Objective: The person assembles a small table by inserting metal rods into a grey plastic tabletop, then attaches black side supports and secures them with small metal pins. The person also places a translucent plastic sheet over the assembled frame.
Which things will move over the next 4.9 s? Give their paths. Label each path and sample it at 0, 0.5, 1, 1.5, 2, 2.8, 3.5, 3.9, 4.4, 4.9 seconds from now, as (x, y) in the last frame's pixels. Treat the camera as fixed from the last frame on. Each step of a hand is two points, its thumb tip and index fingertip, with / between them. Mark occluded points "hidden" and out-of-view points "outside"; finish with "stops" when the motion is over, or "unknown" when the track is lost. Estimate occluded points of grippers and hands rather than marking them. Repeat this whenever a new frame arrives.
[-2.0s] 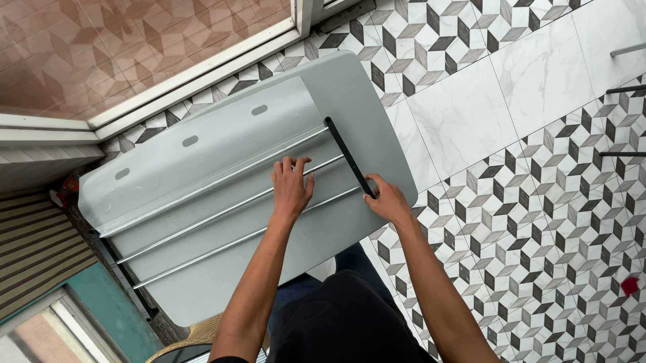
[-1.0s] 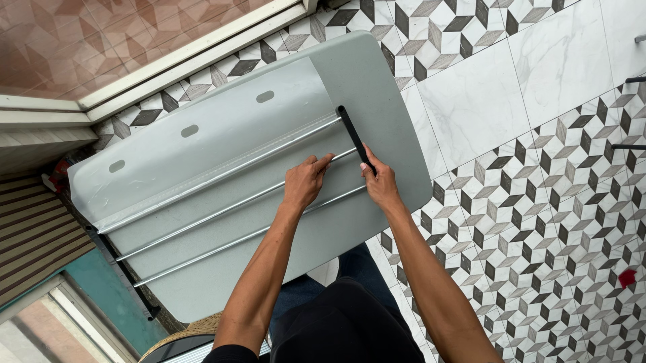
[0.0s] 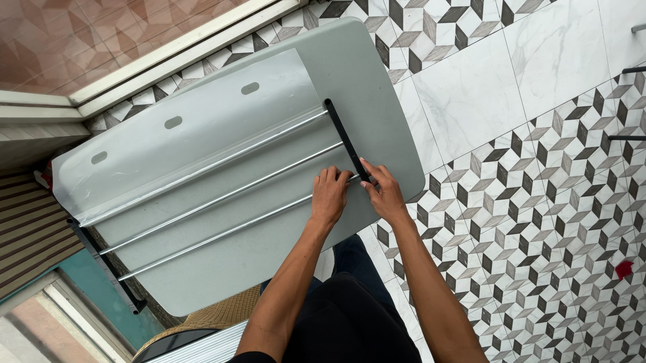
rack frame of metal rods with black side supports: (220, 200) (224, 197) (226, 202) (222, 204) (244, 185) (223, 201) (201, 205) (215, 240) (218, 241) (213, 265)
translucent plastic sheet with three slots: (183, 138) (182, 139) (183, 145) (183, 144) (202, 125) (183, 146) (163, 149) (179, 176) (185, 176) (181, 201)
left hand: (347, 183)/(350, 175) (350, 184)/(354, 176) (348, 180)/(350, 172) (350, 186)/(352, 176) (153, 255)/(136, 249) (60, 283)/(106, 279) (33, 297)/(78, 267) (9, 298)/(70, 305) (23, 284)/(57, 290) (20, 296)/(62, 302)
right hand: (361, 184)/(360, 159) (364, 178)/(362, 157) (362, 182)/(362, 162) (362, 186)/(359, 170) (375, 165)/(375, 153) (381, 138)/(387, 143) (389, 137)/(380, 97) (435, 109)/(419, 170) (420, 91)/(422, 141) (402, 122)/(405, 167)

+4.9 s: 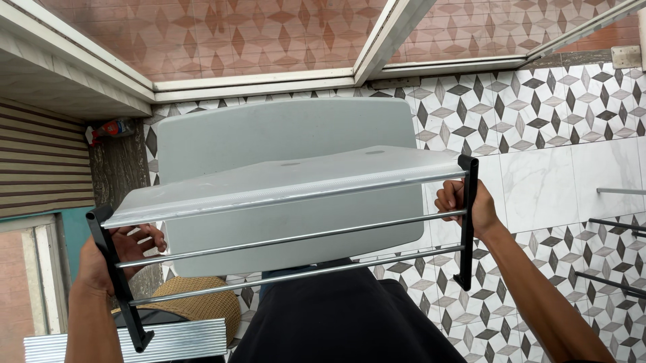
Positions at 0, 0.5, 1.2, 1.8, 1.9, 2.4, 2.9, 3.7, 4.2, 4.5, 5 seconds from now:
rack frame of metal rods with black side supports: (293, 238) (300, 226) (314, 233) (314, 241) (312, 228) (304, 182) (305, 178) (321, 184) stops
translucent plastic sheet with three slots: (289, 180) (296, 168) (316, 185) (306, 199) (304, 182) (298, 129) (299, 122) (314, 140) stops
left hand: (115, 215)/(146, 233) (71, 206)/(114, 234) (128, 195)/(146, 221) (158, 228)/(191, 241) (167, 221)/(189, 226) (181, 183)/(171, 174) (203, 262)/(185, 249) (290, 342)/(279, 329) outside outside outside
right hand: (465, 172)/(459, 202) (500, 164)/(471, 183) (475, 184)/(482, 205) (439, 185)/(423, 206) (433, 175)/(417, 196) (421, 143)/(420, 141) (424, 220)/(425, 205) (409, 252)/(405, 237) (317, 310)/(312, 308) (275, 345)/(272, 345) (232, 335)/(231, 331)

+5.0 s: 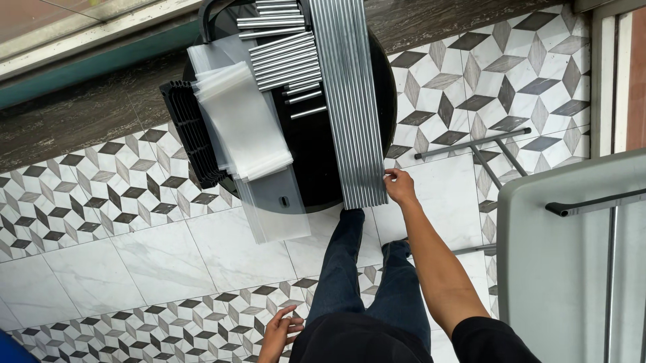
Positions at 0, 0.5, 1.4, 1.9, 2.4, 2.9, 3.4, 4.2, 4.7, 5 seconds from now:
rack frame of metal rods with black side supports: (634, 313) (634, 313) (634, 313) (634, 313) (634, 313) (637, 340) outside outside stops
long metal rod: (376, 96) (380, 88) outside outside outside outside (580, 350) (595, 362) outside (593, 358)
left hand: (288, 317)/(295, 306) (283, 298)/(294, 288) (509, 323)/(525, 342) (540, 298)/(539, 274) (582, 221)/(613, 210) (593, 223)/(619, 218) (602, 231)/(613, 222) (590, 226)/(610, 209) outside outside
right hand: (386, 176)/(386, 171) (392, 190)/(394, 185) outside outside outside/(591, 344) (592, 336)/(584, 318) (576, 321)/(555, 310) (601, 335)/(599, 322) outside outside

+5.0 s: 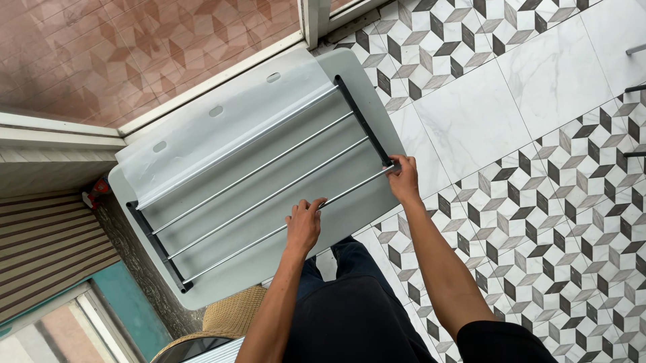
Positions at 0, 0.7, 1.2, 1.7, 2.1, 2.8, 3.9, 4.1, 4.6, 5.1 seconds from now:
rack frame of metal rods with black side supports: (254, 172) (264, 188) (261, 187) (255, 187) (252, 189) (247, 189) (244, 178) stops
long metal rod: (290, 225) (278, 228) (278, 228) (270, 226) (253, 221) (256, 228) (246, 211) stops
translucent plastic sheet with three slots: (223, 123) (235, 135) (235, 132) (234, 136) (241, 146) (226, 133) (234, 134) stops
left hand: (318, 214)/(325, 200) (307, 214)/(316, 201) (308, 216)/(319, 202) (343, 196)/(350, 176) (388, 174)/(400, 159) (375, 174)/(381, 162) (376, 170)/(379, 161) (378, 168)/(380, 159) (374, 168)/(378, 155) (370, 167)/(379, 142)

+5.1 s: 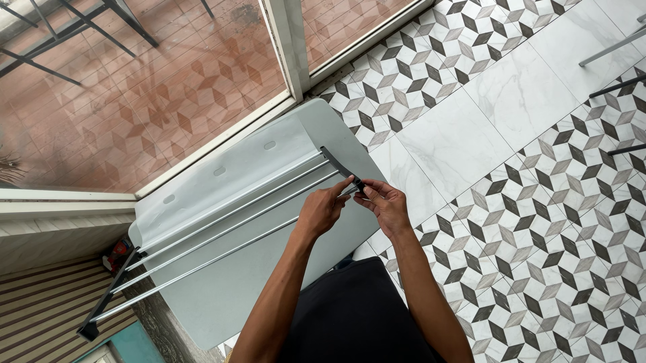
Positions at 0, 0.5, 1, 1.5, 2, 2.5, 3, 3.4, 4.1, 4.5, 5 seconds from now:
rack frame of metal rods with black side supports: (229, 224) (229, 224) (232, 225) (234, 224) (243, 223) (268, 221) (215, 219) (198, 221) (219, 227) (241, 237) (234, 249)
long metal rod: (230, 253) (231, 250) (233, 250) (237, 249) (251, 258) (296, 256) (249, 275) (236, 277) (245, 285) (262, 288) (247, 302)
translucent plastic sheet with three slots: (225, 184) (224, 184) (227, 184) (230, 186) (229, 177) (229, 181) (181, 168) (161, 165) (181, 158) (208, 176) (208, 186)
left hand: (347, 199)/(352, 175) (347, 192)/(357, 176) (349, 191)/(355, 178) (353, 192)/(351, 185) (324, 199)/(322, 186) (140, 299)/(155, 292) (74, 324)/(105, 296) (77, 319)/(105, 307) (85, 324)/(109, 315) (105, 294)/(134, 290) (70, 302)/(108, 282)
right hand: (366, 188)/(361, 182) (370, 188)/(366, 183) (372, 188)/(368, 185) (371, 185)/(372, 191) (360, 181)/(358, 184) (395, 153)/(389, 158) (388, 127)/(374, 147) (383, 124)/(358, 147) (413, 116)/(394, 156) (388, 139)/(394, 174) (392, 161)/(383, 184)

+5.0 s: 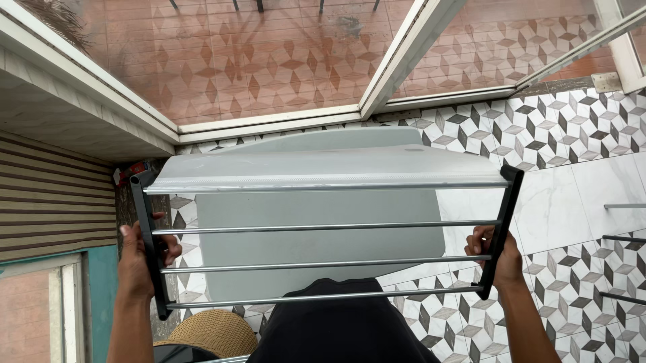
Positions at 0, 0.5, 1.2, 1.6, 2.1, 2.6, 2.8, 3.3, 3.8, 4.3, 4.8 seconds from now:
rack frame of metal rods with black side supports: (327, 238) (319, 250) (329, 253) (332, 246) (329, 225) (331, 238) (330, 235) (337, 236) (349, 231) (338, 231) (334, 201)
long metal rod: (325, 296) (329, 311) (335, 306) (331, 306) (331, 277) (333, 294) (332, 291) (338, 294) (348, 286) (341, 276) (341, 242)
translucent plastic sheet with three slots: (328, 167) (313, 190) (324, 186) (330, 186) (327, 172) (325, 158) (319, 148) (332, 172) (346, 222) (338, 222) (334, 193)
left hand: (131, 222)/(168, 216) (137, 228)/(143, 258) (155, 222)/(163, 251) (133, 201)/(173, 214) (146, 189)/(161, 178) (160, 203)/(171, 176) (170, 196)/(170, 184) (193, 205)/(191, 192) (211, 225)/(210, 220) (232, 241)/(232, 251) (231, 232)/(222, 224)
right hand: (500, 219)/(483, 236) (499, 190)/(476, 222) (494, 190)/(490, 218) (513, 190)/(487, 207) (506, 167)/(493, 165) (504, 171)/(484, 179) (498, 169)/(475, 171) (493, 169)/(476, 178) (502, 178)/(482, 174) (440, 223)/(448, 218) (435, 198)/(447, 181)

